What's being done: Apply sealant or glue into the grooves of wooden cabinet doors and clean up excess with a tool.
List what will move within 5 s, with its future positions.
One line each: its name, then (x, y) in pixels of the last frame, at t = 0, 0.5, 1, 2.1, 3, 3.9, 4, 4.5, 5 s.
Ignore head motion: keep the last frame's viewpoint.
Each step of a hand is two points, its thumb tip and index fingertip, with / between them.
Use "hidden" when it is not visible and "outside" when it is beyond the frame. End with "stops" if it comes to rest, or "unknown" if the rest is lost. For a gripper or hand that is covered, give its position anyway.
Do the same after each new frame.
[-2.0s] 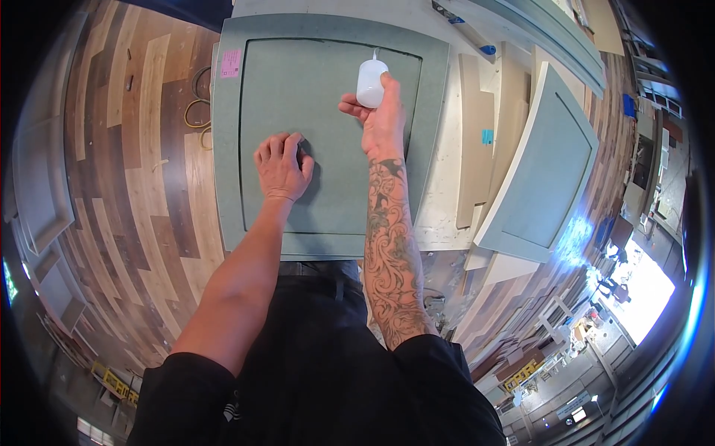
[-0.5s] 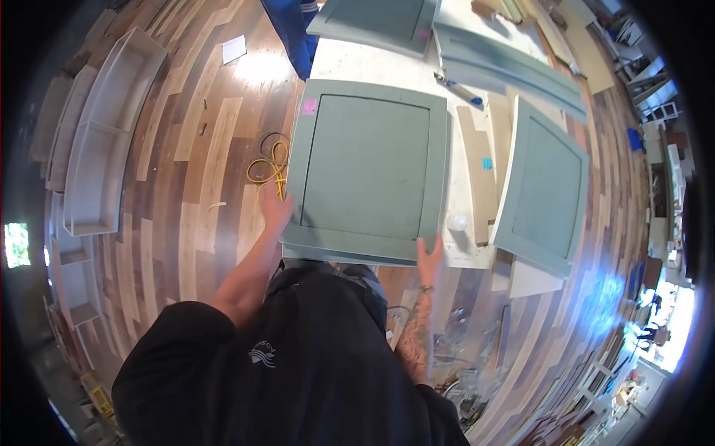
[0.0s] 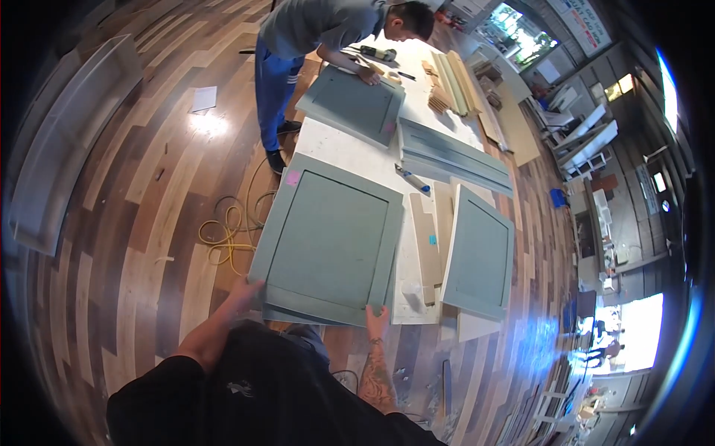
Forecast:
green cabinet door with pink sticker: (330, 240) (292, 253) (296, 252) (465, 259) (479, 258) (474, 252) stops
small flat scraper: hidden hidden hidden hidden (333, 293) (288, 293) (288, 296) (289, 298) (350, 308)
left hand: (264, 280)/(261, 278) (213, 268)/(219, 276) (213, 227)/(225, 230) (426, 242)/(417, 228) (473, 268)/(456, 247) (287, 259)/(267, 250) (286, 260)/(269, 251) (290, 260)/(272, 253) (284, 259)/(267, 249)
right hand: (365, 304)/(383, 305) (339, 314)/(340, 323) (349, 310)/(337, 321) (505, 311)/(491, 319) (524, 303)/(520, 303) (299, 302)/(299, 290) (299, 306)/(299, 296) (305, 302)/(306, 299) (355, 314)/(355, 314)

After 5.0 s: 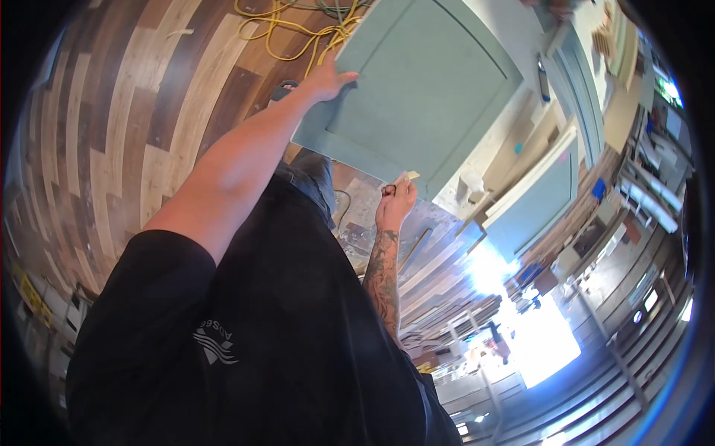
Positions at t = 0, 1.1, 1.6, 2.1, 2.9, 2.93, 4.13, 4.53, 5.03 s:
small flat scraper: (409, 177) hidden hidden hidden hidden hidden hidden (296, 182) (308, 225)
left hand: (357, 74)/(337, 51) (342, 67)/(329, 53) (330, 66)/(308, 63) (341, 72)/(309, 62) (286, 117)/(285, 117) (291, 115)/(291, 115) (246, 190)/(253, 180) (248, 180)/(258, 175) (256, 189)/(270, 184)
right hand: (404, 177)/(403, 175) (428, 215)/(435, 216) (454, 174)/(468, 179) (448, 182)/(459, 188) (441, 100)/(458, 104) (439, 102)/(460, 104) (332, 203)/(334, 202) (286, 181)/(289, 178) (304, 195)/(306, 191)

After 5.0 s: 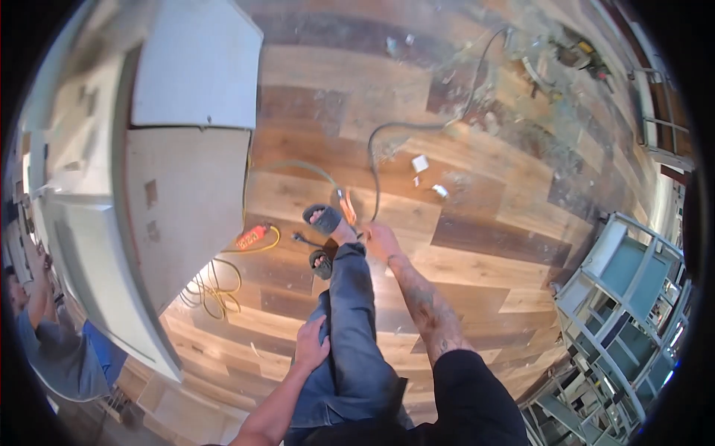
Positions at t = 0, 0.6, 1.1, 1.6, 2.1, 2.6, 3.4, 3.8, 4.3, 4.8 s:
small flat scraper: (370, 265) (376, 380) (166, 405) (162, 377) (160, 359) (170, 364) (177, 346) hidden hidden hidden
orange air blow gun with hose: (347, 207) hidden hidden (181, 289) (124, 245) (115, 242) (199, 275) (124, 237) (112, 232) (126, 184)
left hand: (327, 337)/(322, 317) (400, 381)/(399, 361) (168, 415)/(173, 403) (144, 390)/(154, 368) (149, 356)/(150, 344) (164, 362)/(158, 350) (178, 351)/(170, 335) (205, 361)/(200, 349) (294, 386)/(299, 379) (260, 397)/(264, 389)
right hand: (365, 234)/(359, 231) (386, 418)/(366, 403) (257, 372)/(213, 359) (164, 378)/(170, 370) (107, 307)/(112, 300) (102, 301)/(105, 294) (160, 360)/(158, 336) (110, 307)/(110, 294) (102, 294)/(103, 285) (97, 240)/(105, 227)

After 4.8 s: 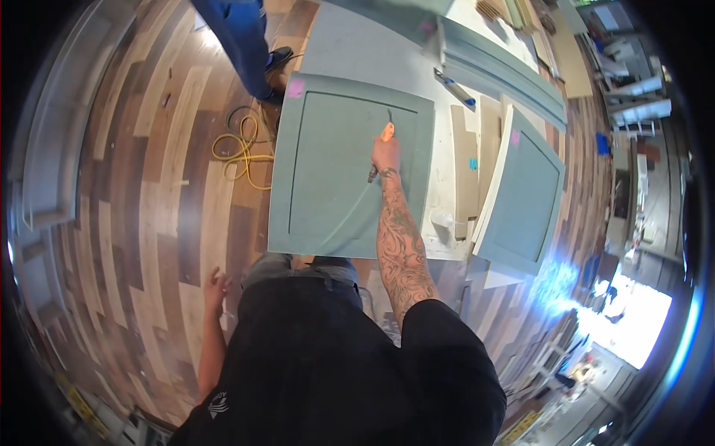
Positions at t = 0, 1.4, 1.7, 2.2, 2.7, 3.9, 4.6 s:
small flat scraper: hidden hidden hidden hidden (264, 223) (278, 230) hidden
orange air blow gun with hose: (388, 134) (390, 127) (413, 141) (411, 241) (386, 260) (330, 136) (418, 135)
left hand: (222, 274)/(218, 267) (214, 273)/(210, 267) (223, 255)/(219, 249) (225, 239)/(224, 232) (260, 229)/(260, 217) (285, 238)/(279, 211) (231, 250)/(226, 242)
right hand: (375, 138)/(378, 143) (384, 132)/(386, 134) (410, 149)/(412, 151) (405, 247)/(410, 250) (374, 267)/(380, 271) (319, 147)/(327, 151) (402, 138)/(406, 142)

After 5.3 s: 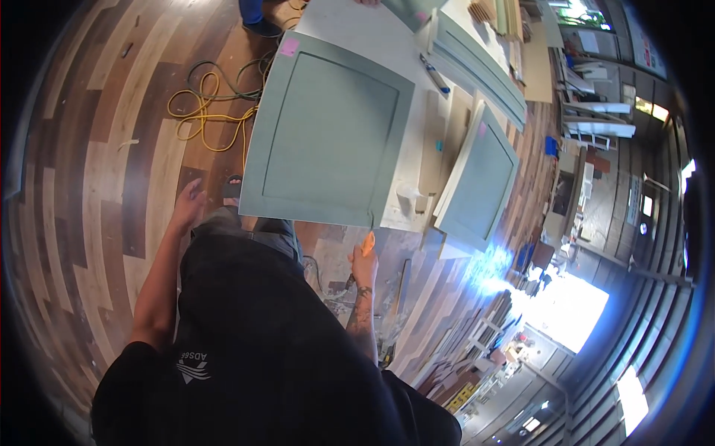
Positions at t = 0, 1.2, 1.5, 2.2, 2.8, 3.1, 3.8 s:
white glue bottle with nozzle: (407, 192) (407, 192) (407, 192) (382, 160) (305, 96) (304, 92) (303, 87)
left hand: (206, 193)/(201, 179) (152, 263)/(151, 261) (188, 261)/(187, 261) (247, 131)/(242, 142) stops
right hand: (356, 242)/(359, 244) (382, 195)/(387, 194) (384, 190)/(406, 189) (366, 165)/(385, 151) (294, 102)/(306, 98) (294, 96)/(305, 96) (293, 87)/(305, 94)

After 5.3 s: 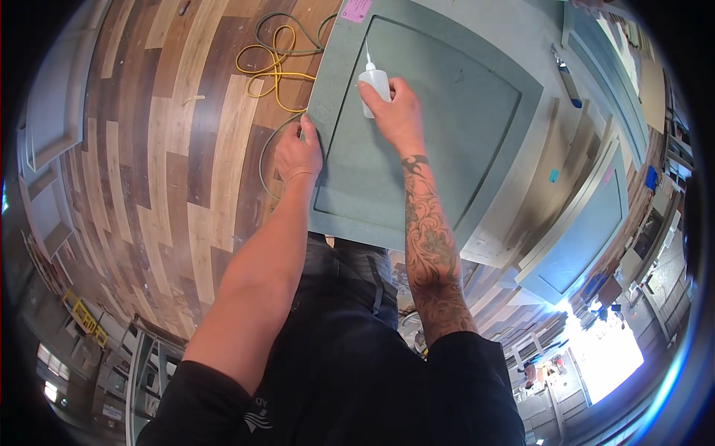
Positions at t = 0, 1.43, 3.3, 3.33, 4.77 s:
white glue bottle with nozzle: (373, 89) (366, 107) (363, 124) (363, 124) (358, 142)
right hand: (360, 86)/(381, 93) (355, 104)/(374, 111) (353, 121)/(371, 127) (353, 121)/(371, 128) (349, 140)/(368, 149)

